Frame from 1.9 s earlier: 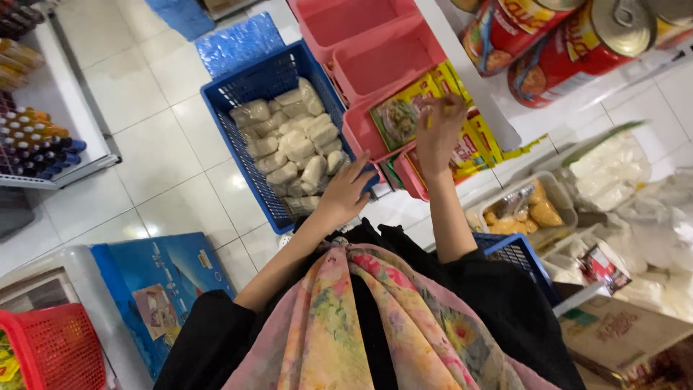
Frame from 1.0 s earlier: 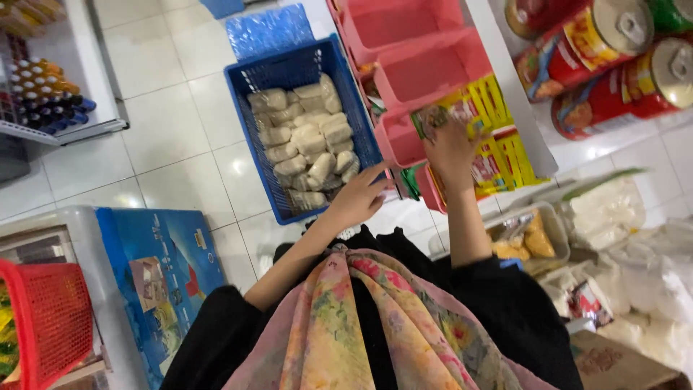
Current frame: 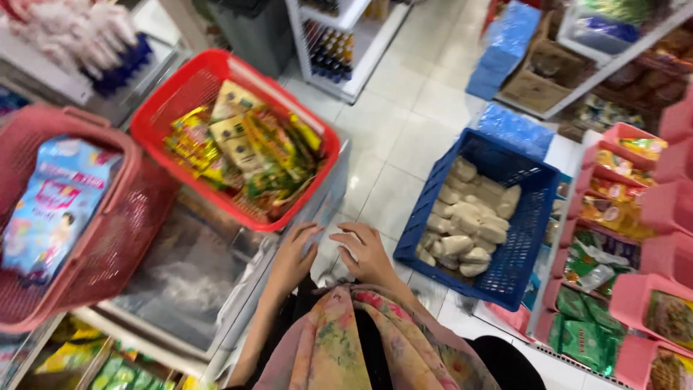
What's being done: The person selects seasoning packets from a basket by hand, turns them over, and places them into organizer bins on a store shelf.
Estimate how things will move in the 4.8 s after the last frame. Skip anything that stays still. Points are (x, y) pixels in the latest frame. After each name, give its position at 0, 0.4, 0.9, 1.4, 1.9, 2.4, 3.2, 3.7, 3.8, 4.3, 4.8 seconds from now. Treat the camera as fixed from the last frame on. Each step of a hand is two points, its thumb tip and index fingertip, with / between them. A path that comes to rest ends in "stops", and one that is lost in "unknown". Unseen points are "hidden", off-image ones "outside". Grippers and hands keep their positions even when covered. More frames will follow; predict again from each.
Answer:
yellow Racik fried chicken seasoning packet: hidden hidden hidden hidden hidden hidden (325, 190) (492, 230) (529, 242) (670, 308) outside
left hand: (317, 244)/(320, 227) (246, 232)/(248, 216) (232, 196)/(229, 179) (228, 192)/(224, 187) (230, 199)/(228, 200) (226, 185)/(222, 190) (323, 222)/(327, 213) (425, 253)/(430, 260) (446, 273)/(456, 268) (586, 282)/(589, 293) (657, 232)/(652, 230)
right hand: (341, 248)/(333, 238) (277, 232)/(268, 221) (256, 185)/(247, 177) (242, 195)/(238, 184) (238, 188)/(230, 178) (248, 180)/(242, 174) (342, 235)/(344, 219) (416, 268)/(440, 245) (433, 268)/(454, 244) (614, 330)/(604, 321) outside

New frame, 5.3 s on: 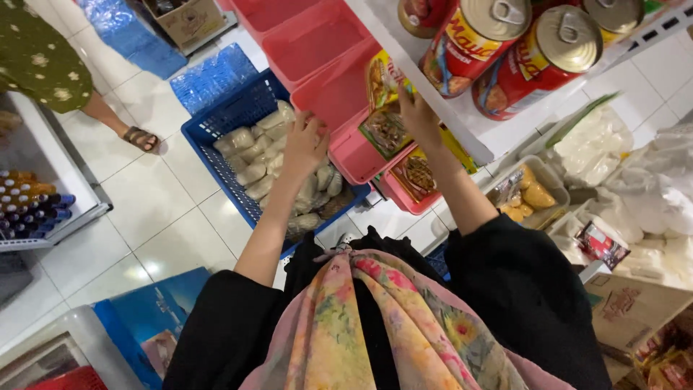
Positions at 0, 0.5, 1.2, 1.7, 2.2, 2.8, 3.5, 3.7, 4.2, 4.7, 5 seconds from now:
yellow Racik fried chicken seasoning packet: (387, 79) (384, 75) (297, 282) hidden hidden hidden hidden hidden hidden hidden hidden
left hand: (326, 133)/(324, 124) (312, 187)/(310, 168) outside outside outside outside outside outside outside outside outside
right hand: (399, 89)/(411, 88) (406, 61)/(412, 53) outside outside outside outside outside outside outside outside outside

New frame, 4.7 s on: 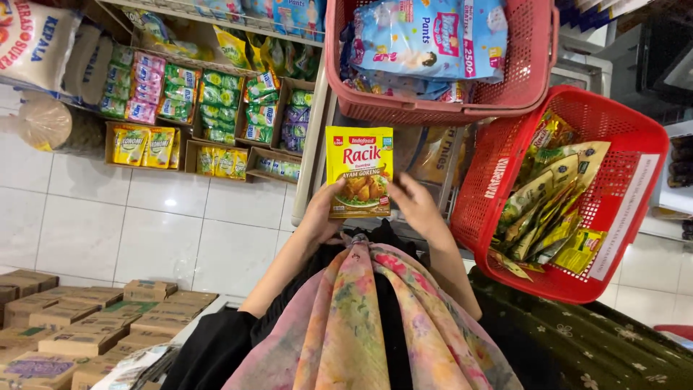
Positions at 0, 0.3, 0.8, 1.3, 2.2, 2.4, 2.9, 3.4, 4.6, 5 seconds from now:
yellow Racik fried chicken seasoning packet: (360, 171) (367, 167) (372, 171) (407, 179) (508, 143) (520, 179) (586, 326) outside outside outside
left hand: (341, 181)/(356, 176) (342, 194)/(347, 185) (345, 198)/(341, 195) (371, 169)/(374, 164) (437, 178)/(440, 170) (445, 204)/(447, 198) (485, 287)/(492, 287) outside outside outside
right hand: (388, 185)/(384, 178) (385, 196)/(382, 188) (380, 203)/(384, 191) (414, 208)/(411, 198) (476, 182)/(476, 172) (479, 216)/(483, 203) (504, 319)/(507, 310) outside outside outside

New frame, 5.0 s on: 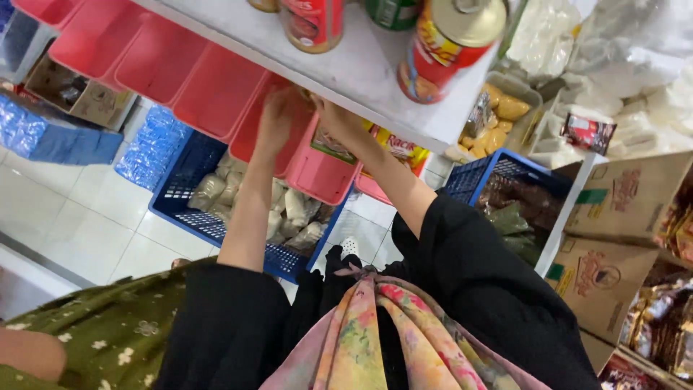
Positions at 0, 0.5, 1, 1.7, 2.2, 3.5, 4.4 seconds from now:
yellow Racik fried chicken seasoning packet: (306, 99) (296, 134) (282, 177) (282, 177) hidden hidden hidden
left hand: (291, 108)/(300, 92) (300, 122)/(302, 96) (264, 318)/(269, 300) outside outside outside outside
right hand: (315, 94)/(315, 78) (317, 148)/(317, 123) (386, 314)/(379, 301) outside outside outside outside

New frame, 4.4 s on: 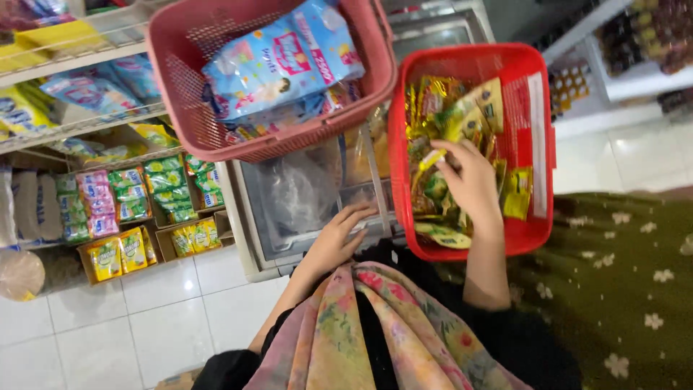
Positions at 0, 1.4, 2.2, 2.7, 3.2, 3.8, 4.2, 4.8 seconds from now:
yellow Racik fried chicken seasoning packet: (432, 163) (155, 230) (220, 212) (136, 245) (149, 243) (209, 249) (250, 236) (427, 309)
left hand: (365, 233)/(373, 212) (181, 218)/(213, 202) (234, 223)/(251, 201) (216, 220)/(233, 202) (184, 218)/(222, 207) (224, 224)/(254, 222) (258, 246)/(268, 229) (375, 283)/(390, 275)
right hand: (440, 168)/(437, 146) (233, 244)/(236, 241) (293, 220)/(295, 212) (194, 252)/(193, 220) (193, 240)/(203, 194) (265, 232)/(273, 213) (293, 236)/(293, 227) (430, 309)/(419, 299)

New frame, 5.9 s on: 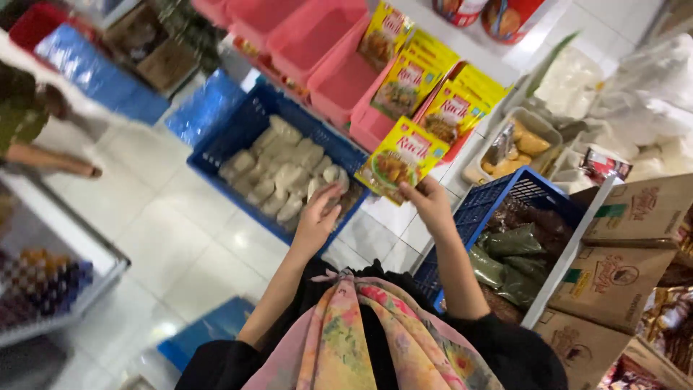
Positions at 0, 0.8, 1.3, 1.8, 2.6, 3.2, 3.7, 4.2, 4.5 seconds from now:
yellow Racik fried chicken seasoning packet: (402, 160) (403, 62) (385, 29) (385, 29) hidden hidden hidden hidden hidden
left hand: (338, 206)/(341, 184) (348, 147)/(348, 122) (317, 198)/(319, 183) (299, 335)/(297, 318) outside outside outside outside outside
right hand: (403, 185)/(404, 183) (383, 79)/(405, 62) (403, 186)/(400, 177) (344, 273)/(337, 266) outside outside outside outside outside

